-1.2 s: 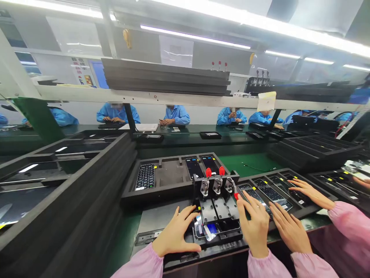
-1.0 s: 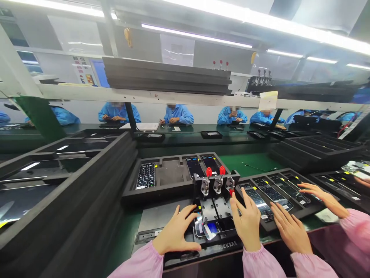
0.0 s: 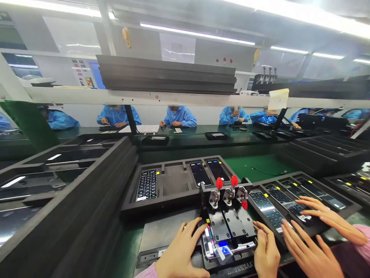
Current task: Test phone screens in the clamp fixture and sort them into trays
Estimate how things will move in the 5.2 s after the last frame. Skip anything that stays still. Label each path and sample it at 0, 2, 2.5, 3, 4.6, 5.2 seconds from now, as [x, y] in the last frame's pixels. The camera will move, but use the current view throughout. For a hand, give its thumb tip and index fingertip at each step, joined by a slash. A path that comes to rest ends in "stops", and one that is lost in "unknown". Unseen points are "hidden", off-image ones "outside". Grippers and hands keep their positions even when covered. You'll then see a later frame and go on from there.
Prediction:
smartphone with yellow tab: [219, 249] [218, 248] [193, 251] [168, 253] [172, 175] [175, 179]
red-handled toggle clamp lever: [245, 205] hidden [259, 198] stops
black sliding phone holder plate: [225, 264] [218, 269] [168, 264] [160, 271] stops
left hand: outside/[208, 226] outside/[208, 224] [152, 274]/[147, 232] unknown

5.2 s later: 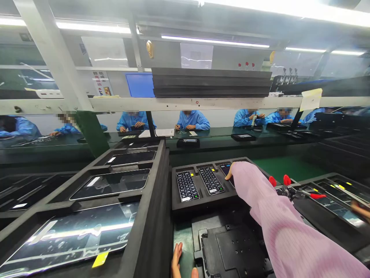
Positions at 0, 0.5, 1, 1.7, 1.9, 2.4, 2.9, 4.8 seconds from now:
smartphone with yellow tab: [231, 169] [228, 167] [224, 245] [231, 251] [243, 249] [251, 247] [252, 245] [256, 241]
red-handled toggle clamp lever: [272, 181] [272, 181] [272, 181] [272, 181] [272, 181] [278, 182] [277, 183] [268, 208]
black sliding phone holder plate: [232, 252] [232, 252] [232, 252] [232, 252] [232, 252] [265, 267] [265, 266] [263, 261]

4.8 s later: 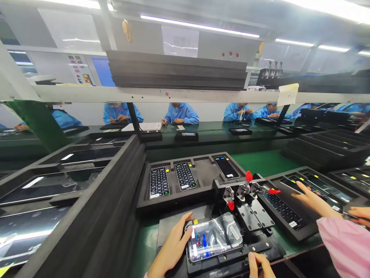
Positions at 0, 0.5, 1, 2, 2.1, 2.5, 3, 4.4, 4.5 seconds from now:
red-handled toggle clamp lever: [231, 205] [231, 205] [231, 205] [231, 206] [231, 207] [232, 206] [235, 179] stops
black sliding phone holder plate: [216, 256] [216, 256] [216, 256] [215, 260] [215, 260] [216, 260] [220, 258] [226, 252] [226, 252]
left hand: [191, 228]/[192, 213] [191, 228]/[190, 213] [191, 227]/[190, 212] [199, 276]/[193, 218] outside/[192, 220] [191, 276]/[190, 219] outside/[207, 226] [215, 273]/[208, 222] [215, 275]/[208, 222]

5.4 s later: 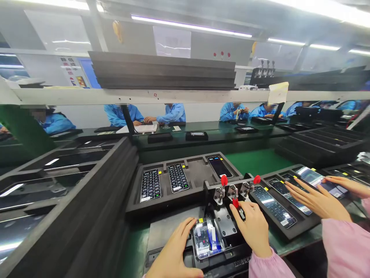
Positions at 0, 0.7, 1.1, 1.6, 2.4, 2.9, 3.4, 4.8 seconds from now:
smartphone with yellow tab: [208, 239] [208, 239] [208, 239] [214, 240] [224, 240] stops
red-handled toggle clamp lever: [235, 203] [236, 203] [236, 202] [244, 188] stops
red-handled toggle clamp lever: [257, 180] [257, 180] [257, 180] [257, 180] [257, 180] [257, 180] [257, 180] [251, 201]
black sliding phone holder plate: [214, 258] [215, 259] [214, 258] [222, 253] [230, 252] stops
left hand: outside/[195, 221] outside/[195, 221] outside/[197, 221] outside/[203, 231] [220, 272]/[213, 224] [219, 271]/[212, 221] stops
right hand: [232, 207]/[236, 207] [233, 207]/[236, 206] [234, 207]/[236, 207] [267, 211]/[259, 214] [260, 213]/[255, 208] [267, 224]/[262, 222] [250, 212]/[252, 213] [246, 200]/[248, 209]

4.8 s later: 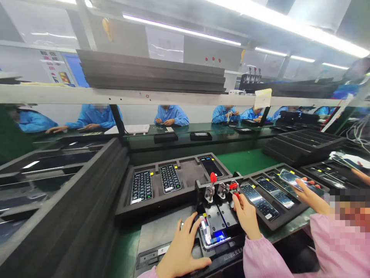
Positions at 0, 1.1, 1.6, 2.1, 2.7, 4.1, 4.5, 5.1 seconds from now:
smartphone with yellow tab: [214, 236] [185, 243] [153, 256] [155, 256] [143, 261] [190, 173] stops
smartphone with yellow tab: [210, 165] [210, 165] [210, 165] [210, 165] [210, 165] [210, 165] [208, 169] [163, 172]
red-handled toggle clamp lever: [237, 197] [247, 186] stops
black sliding phone holder plate: [219, 246] [190, 259] [159, 276] stops
left hand: [209, 264]/[203, 219] [156, 276]/[161, 227] unknown
right hand: [234, 197]/[237, 205] [235, 233]/[232, 243] [180, 245]/[180, 251] [182, 241]/[170, 222] outside/[135, 234] [190, 163]/[199, 155] [204, 171]/[210, 159] [179, 185]/[176, 151]

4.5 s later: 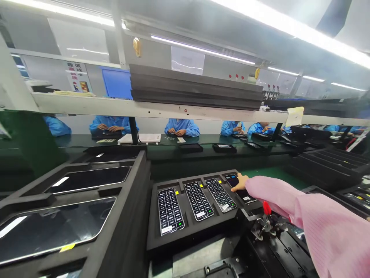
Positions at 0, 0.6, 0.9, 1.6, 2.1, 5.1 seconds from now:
smartphone with yellow tab: [240, 189] [240, 211] outside outside outside outside
red-handled toggle clamp lever: [267, 208] [267, 208] [267, 208] [267, 208] [269, 207] [312, 262]
black sliding phone holder plate: [214, 270] [214, 270] [214, 270] [214, 270] outside outside
right hand: [234, 191]/[238, 177] [244, 221]/[228, 173] outside/[196, 266] outside/[221, 261] [279, 225]/[276, 219] outside

